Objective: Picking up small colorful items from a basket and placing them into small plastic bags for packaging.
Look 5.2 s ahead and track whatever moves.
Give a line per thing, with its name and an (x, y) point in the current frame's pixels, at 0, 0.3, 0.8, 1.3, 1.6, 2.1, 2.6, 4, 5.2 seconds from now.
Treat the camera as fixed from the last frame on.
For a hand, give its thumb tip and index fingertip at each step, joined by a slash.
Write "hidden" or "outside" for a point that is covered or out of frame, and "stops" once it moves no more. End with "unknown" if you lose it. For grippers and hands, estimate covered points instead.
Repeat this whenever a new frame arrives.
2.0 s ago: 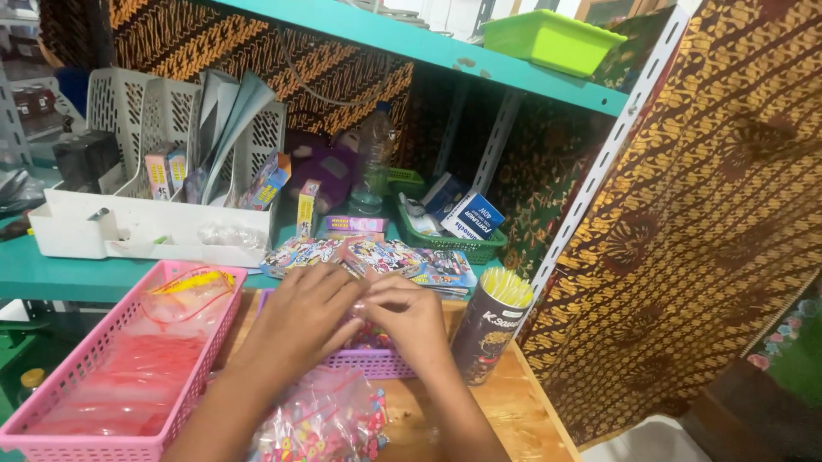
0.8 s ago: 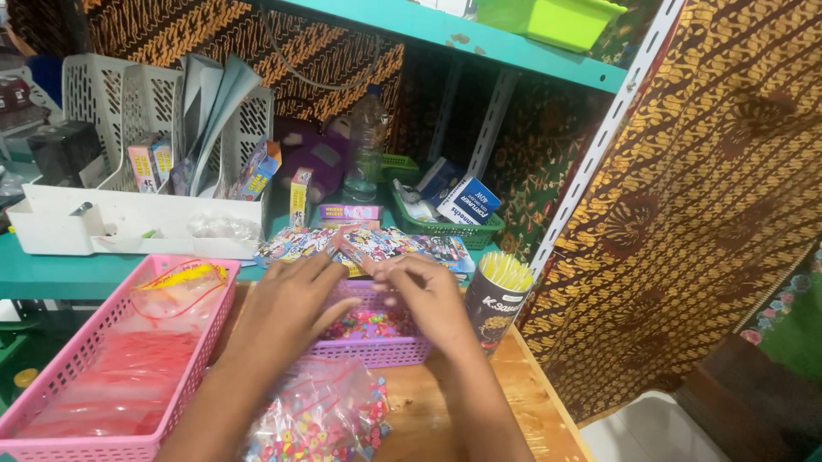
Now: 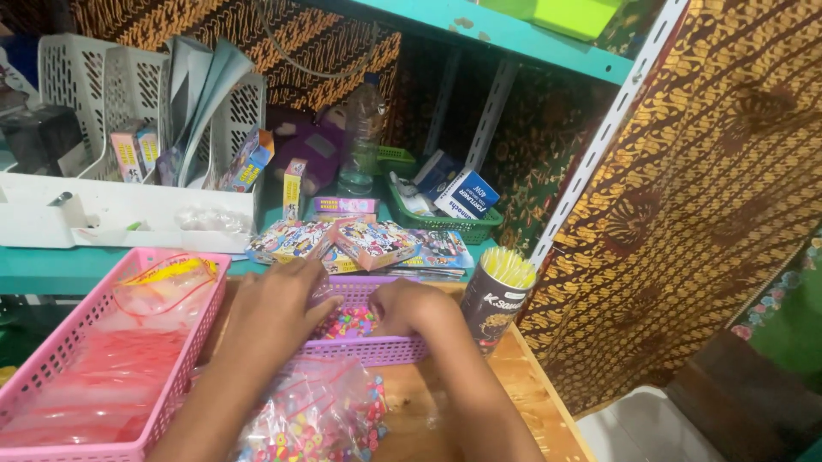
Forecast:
small clear plastic zip bag: (329, 285) (327, 291) (292, 259) (286, 258) (288, 268) (301, 277) (326, 296) (330, 304) (328, 286)
left hand: (335, 302)/(323, 285) (333, 300)/(321, 282) (310, 258)/(293, 254) (305, 248)/(291, 253) (310, 259)/(290, 265) (321, 275)/(301, 263) (346, 300)/(331, 285) (347, 299)/(330, 290) (346, 293)/(325, 269)
right hand: (373, 346)/(383, 326) (357, 345)/(355, 332) (293, 311)/(296, 343) (292, 311)/(286, 349) (317, 301)/(320, 333) (304, 306)/(313, 325) (341, 340)/(351, 326) (330, 347)/(345, 332) (346, 315)/(341, 301)

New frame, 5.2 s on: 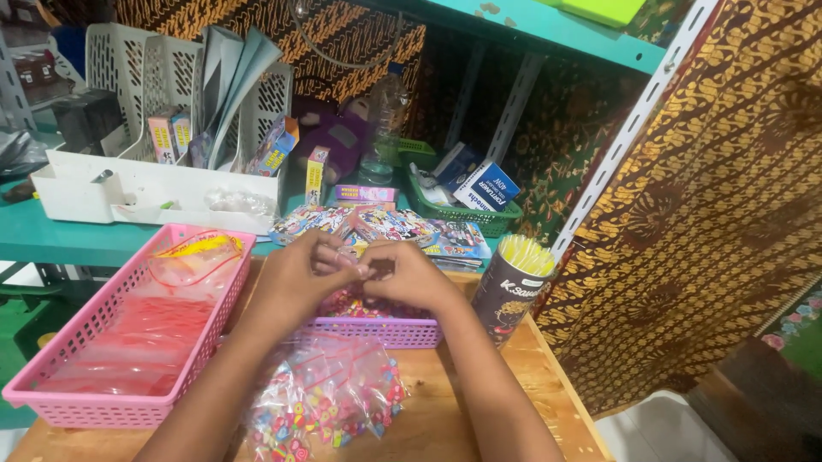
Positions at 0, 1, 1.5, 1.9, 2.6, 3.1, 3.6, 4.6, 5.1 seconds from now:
small clear plastic zip bag: (347, 267) (357, 272) (358, 272) (357, 266) (358, 253) (360, 252) (359, 248) (351, 256) (350, 263)
left hand: (364, 274)/(344, 251) (370, 290)/(350, 264) (373, 282)/(354, 268) (356, 260)/(342, 248) (359, 282)/(356, 270) (354, 277)/(357, 269) (350, 270)/(354, 262) (337, 256)/(339, 254) (336, 267)/(337, 265)
right hand: (364, 297)/(359, 283) (366, 265)/(365, 250) (363, 266)/(361, 259) (375, 259)/(365, 246) (363, 269)/(363, 260) (366, 267)/(367, 243) (366, 268)/(370, 215) (358, 310)/(350, 289) (354, 304)/(361, 304)

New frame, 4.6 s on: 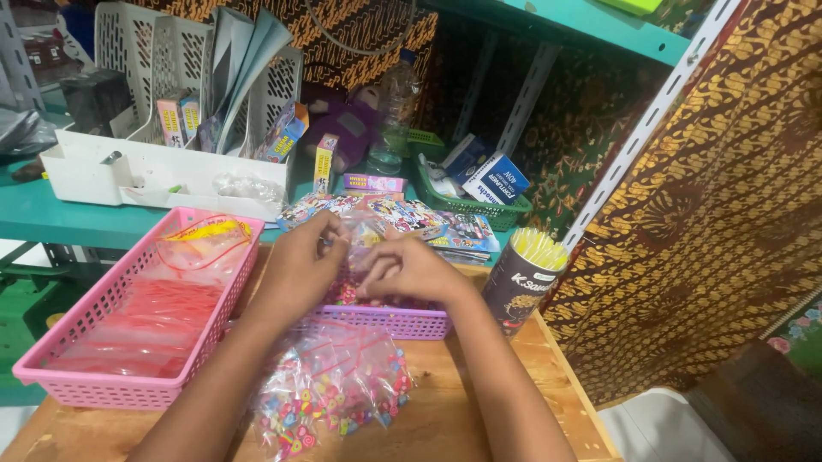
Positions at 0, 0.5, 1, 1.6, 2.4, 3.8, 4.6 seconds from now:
small clear plastic zip bag: (360, 241) (358, 249) (359, 263) (354, 257) (356, 250) (359, 259) (364, 268)
left hand: (345, 242)/(347, 239) (344, 253)/(345, 251) (352, 255)/(345, 261) (345, 252)/(344, 242) (346, 247)/(344, 247) (346, 264)/(346, 247) (358, 269)/(358, 253)
right hand: (365, 297)/(358, 275) (362, 291)/(368, 291) (362, 299)/(368, 290) (357, 303)/(363, 295) (353, 292)/(363, 286) (379, 250)/(373, 234) (372, 256)/(368, 241)

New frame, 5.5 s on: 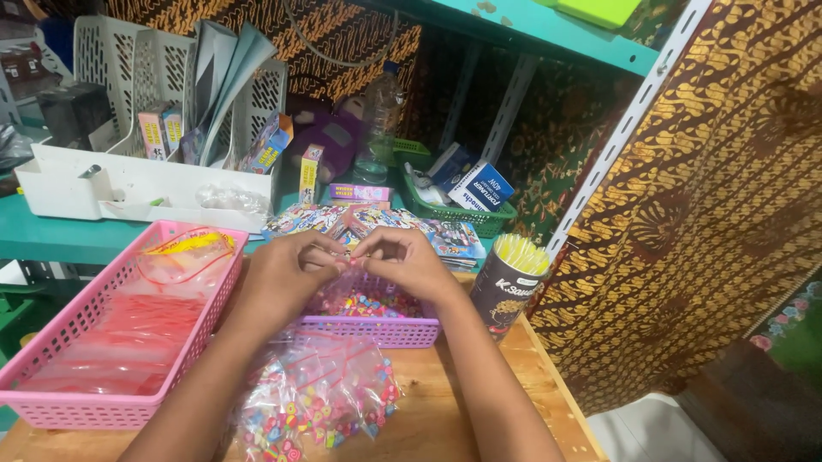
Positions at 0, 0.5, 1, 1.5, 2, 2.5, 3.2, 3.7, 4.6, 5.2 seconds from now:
small clear plastic zip bag: (349, 275) (348, 277) (342, 275) (346, 270) (349, 253) (346, 258) (351, 260) (354, 269) (348, 262) (350, 272)
left hand: (339, 273)/(348, 256) (343, 278)/(341, 256) (341, 268)/(343, 251) (345, 263)/(345, 251) (339, 270)/(345, 261) (346, 260)/(342, 253) (347, 256)/(345, 250) (346, 261)/(345, 256) (343, 263)/(346, 258) (345, 269)/(349, 265)
right hand: (360, 266)/(351, 253) (355, 266)/(348, 257) (349, 276)/(344, 259) (355, 267)/(347, 252) (362, 254)/(365, 217) (357, 268)/(353, 253) (359, 265)/(355, 228) (356, 276)/(352, 242) (392, 290)/(395, 286) (395, 303)/(391, 299)

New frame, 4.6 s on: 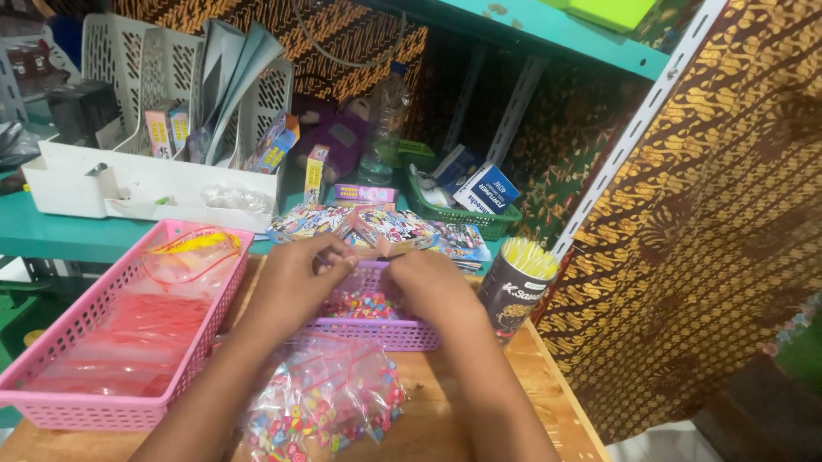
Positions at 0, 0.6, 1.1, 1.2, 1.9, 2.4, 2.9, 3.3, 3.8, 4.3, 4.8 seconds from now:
right hand: (398, 294)/(402, 290) (401, 307)/(397, 303) (398, 311)/(394, 304) (397, 309)/(393, 299) (375, 248)/(366, 239) (376, 236)/(369, 223) (364, 250)/(363, 235) (362, 253)/(362, 240) (362, 253)/(361, 237) (360, 253)/(359, 244) (360, 257)/(356, 251)

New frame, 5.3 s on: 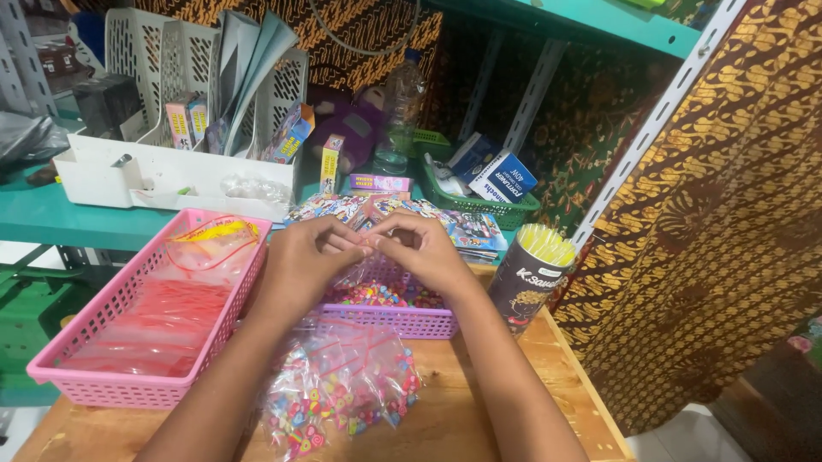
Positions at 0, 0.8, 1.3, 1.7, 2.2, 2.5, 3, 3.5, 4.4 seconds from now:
small clear plastic zip bag: (366, 261) (367, 257) (367, 255) (368, 251) (373, 247) (371, 249) (370, 247) (372, 243) (361, 237)
left hand: (363, 257)/(359, 244) (362, 247)/(359, 239) (363, 248)/(361, 241) (359, 242)/(361, 232) (359, 241)/(361, 229) (360, 239)/(362, 229) (361, 237)/(359, 229) (361, 235)/(361, 228) (352, 233)/(356, 230)
right hand: (372, 240)/(365, 235) (383, 249)/(375, 229) (380, 252)/(370, 238) (377, 240)/(367, 224) (378, 233)/(381, 206) (374, 234)/(372, 208) (373, 240)/(373, 217) (375, 243)/(374, 212) (400, 256)/(405, 261)

